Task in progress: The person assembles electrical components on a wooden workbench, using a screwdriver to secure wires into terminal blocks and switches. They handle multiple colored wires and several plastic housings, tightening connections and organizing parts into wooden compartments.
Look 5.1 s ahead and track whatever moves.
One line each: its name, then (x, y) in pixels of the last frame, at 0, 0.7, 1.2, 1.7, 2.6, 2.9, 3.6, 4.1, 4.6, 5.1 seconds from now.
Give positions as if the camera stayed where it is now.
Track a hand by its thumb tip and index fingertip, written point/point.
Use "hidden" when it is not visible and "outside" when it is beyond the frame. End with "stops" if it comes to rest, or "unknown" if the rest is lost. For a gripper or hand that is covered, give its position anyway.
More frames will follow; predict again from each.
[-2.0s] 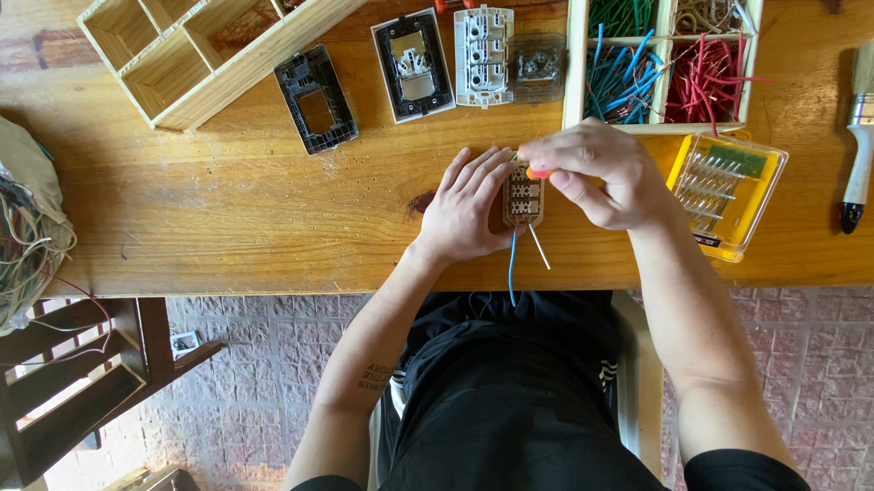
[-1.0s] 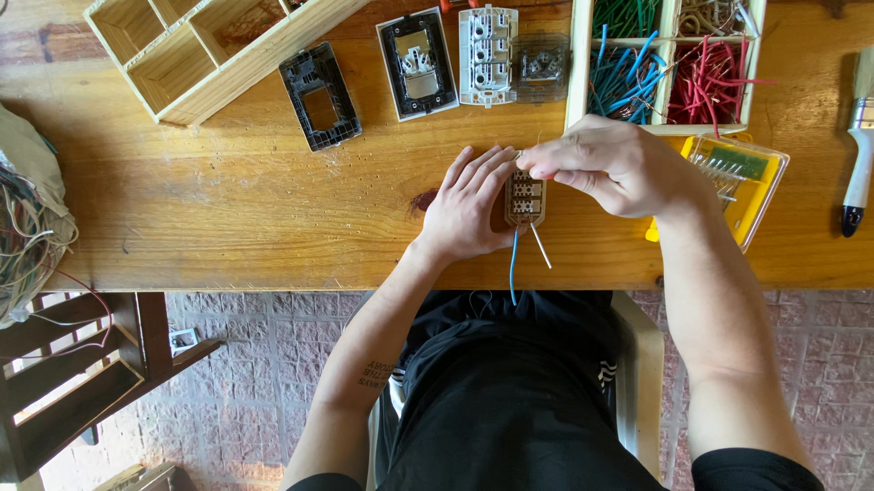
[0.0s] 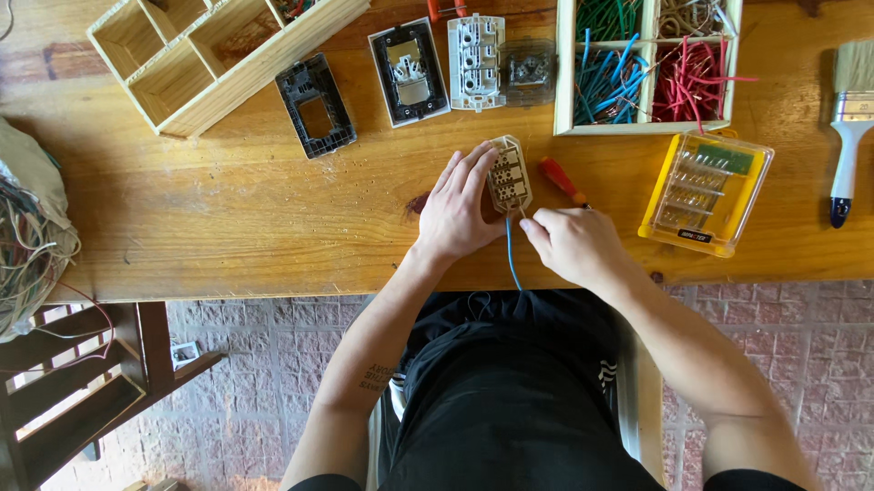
small orange-red screwdriver: (565, 184) (565, 184) (565, 184) (565, 184) (580, 172) (537, 179) (512, 206) (505, 202) stops
beige socket terminal block: (508, 175) (502, 167) (508, 167) (508, 165) (508, 190) (508, 196) (506, 200) stops
short white wire with stripped end: (529, 221) (545, 253) (685, 95) hidden hidden hidden hidden hidden hidden hidden
left hand: (517, 215)/(495, 149) (509, 205)/(488, 143) (513, 204)/(495, 146) (511, 200)/(495, 144) (515, 229)/(495, 156) (513, 238)/(495, 165) (508, 241)/(500, 171) stops
right hand: (527, 225)/(546, 235) (552, 268)/(557, 284) (653, 134)/(655, 119) (691, 9)/outside (573, 180)/(583, 152) (537, 188)/(535, 163) (509, 221)/(511, 189) (507, 211)/(500, 195) (505, 210)/(501, 200) (502, 216)/(506, 204)

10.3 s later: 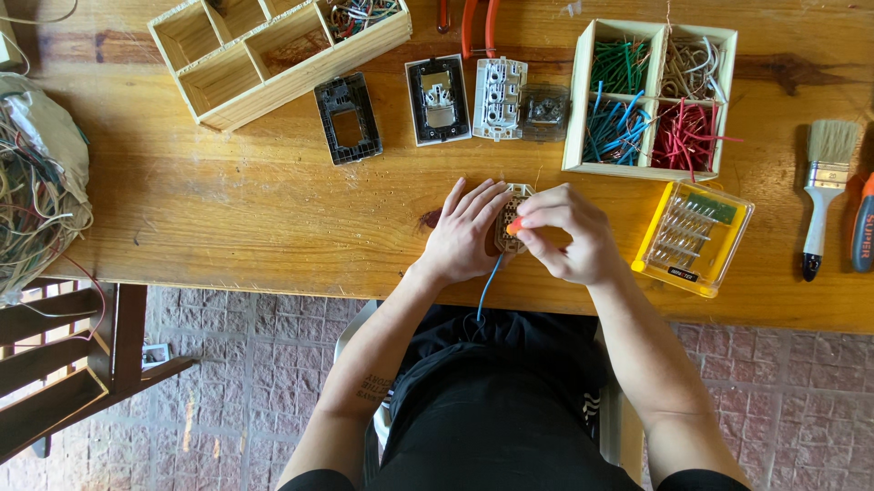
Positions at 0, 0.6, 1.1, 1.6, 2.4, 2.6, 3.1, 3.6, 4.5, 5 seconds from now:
small orange-red screwdriver: (515, 225) (517, 227) (517, 229) (536, 193) (532, 203) (530, 203) (535, 210) stops
beige socket terminal block: (513, 218) (514, 218) (513, 219) (515, 219) (517, 229) (517, 229) (515, 239) stops
left hand: (511, 255)/(511, 192) (511, 257)/(511, 191) (513, 256)/(511, 191) (511, 259)/(512, 191) (510, 266)/(519, 202) (511, 268)/(517, 203) (508, 273)/(521, 208) stops
right hand: (518, 233)/(520, 225) (516, 234)/(518, 224) (514, 238)/(516, 224) (544, 191)/(551, 183) (534, 203)/(540, 197) (531, 205)/(537, 198) (526, 217)/(537, 207) (529, 233)/(529, 218) (527, 235)/(541, 228) (545, 216)/(531, 214)

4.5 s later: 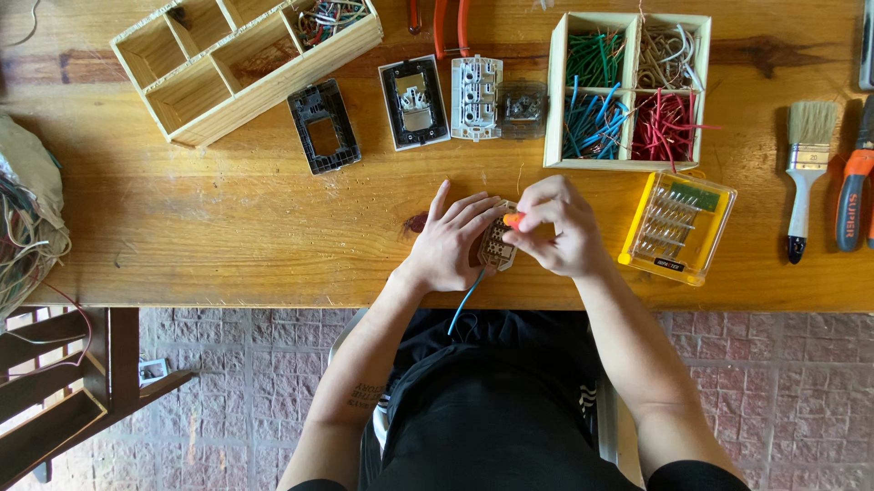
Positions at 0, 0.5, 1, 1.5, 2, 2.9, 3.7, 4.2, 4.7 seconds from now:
small orange-red screwdriver: (513, 220) (511, 217) (513, 213) (509, 214) (513, 217) (514, 212) (512, 210) (538, 210) (535, 184)
beige socket terminal block: (500, 237) (502, 238) (503, 237) (501, 236) (501, 237) (501, 237) (502, 237) (502, 231) (496, 211)
left hand: (491, 276)/(505, 206) (492, 276)/(504, 209) (492, 276)/(504, 206) (493, 276)/(503, 209) (493, 275)/(503, 208) (493, 275)/(503, 209) (493, 275)/(502, 210) (495, 275)/(505, 206) (506, 251)/(486, 190)
right hand: (507, 236)/(521, 228) (523, 217)/(510, 216) (523, 213)/(516, 213) (512, 219)/(509, 211) (516, 224)/(512, 215) (516, 217)/(518, 206) (521, 209)/(512, 206) (541, 220)/(542, 210) (514, 244)/(528, 247)

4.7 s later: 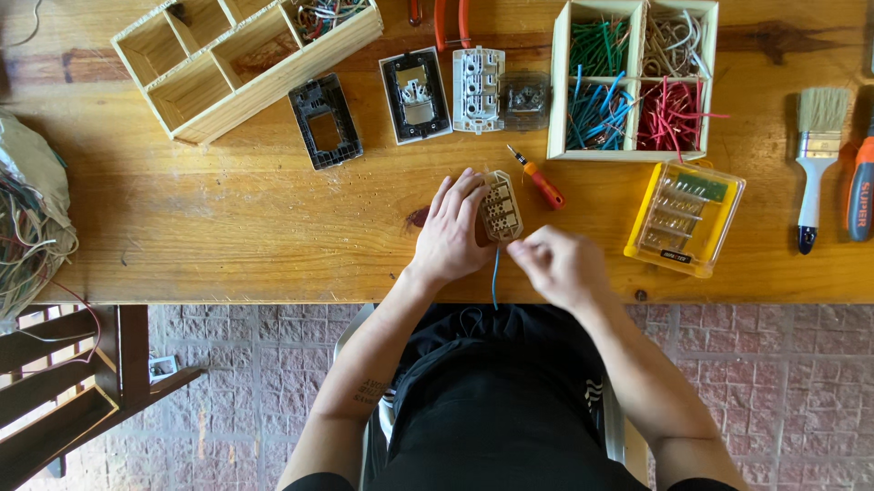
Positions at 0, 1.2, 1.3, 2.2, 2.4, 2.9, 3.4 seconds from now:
beige socket terminal block: (498, 206) (507, 209) (507, 208) (511, 200) (510, 202) (474, 193) (359, 103)
short blue wire with stripped end: (494, 271) (581, 266) (601, 243) (617, 80) (615, 89) (615, 112) (615, 112)
left hand: (509, 246)/(487, 185) (510, 256)/(496, 185) (510, 256)/(499, 183) (515, 241)/(501, 174) (511, 243)/(499, 176) (483, 238)/(459, 166) (379, 140)/(339, 77)
right hand: (517, 239)/(530, 242) (578, 257)/(576, 277) (602, 231)/(594, 253) (611, 89)/(626, 91) (607, 99)/(620, 101) (649, 100)/(650, 90) (582, 168)/(588, 162)

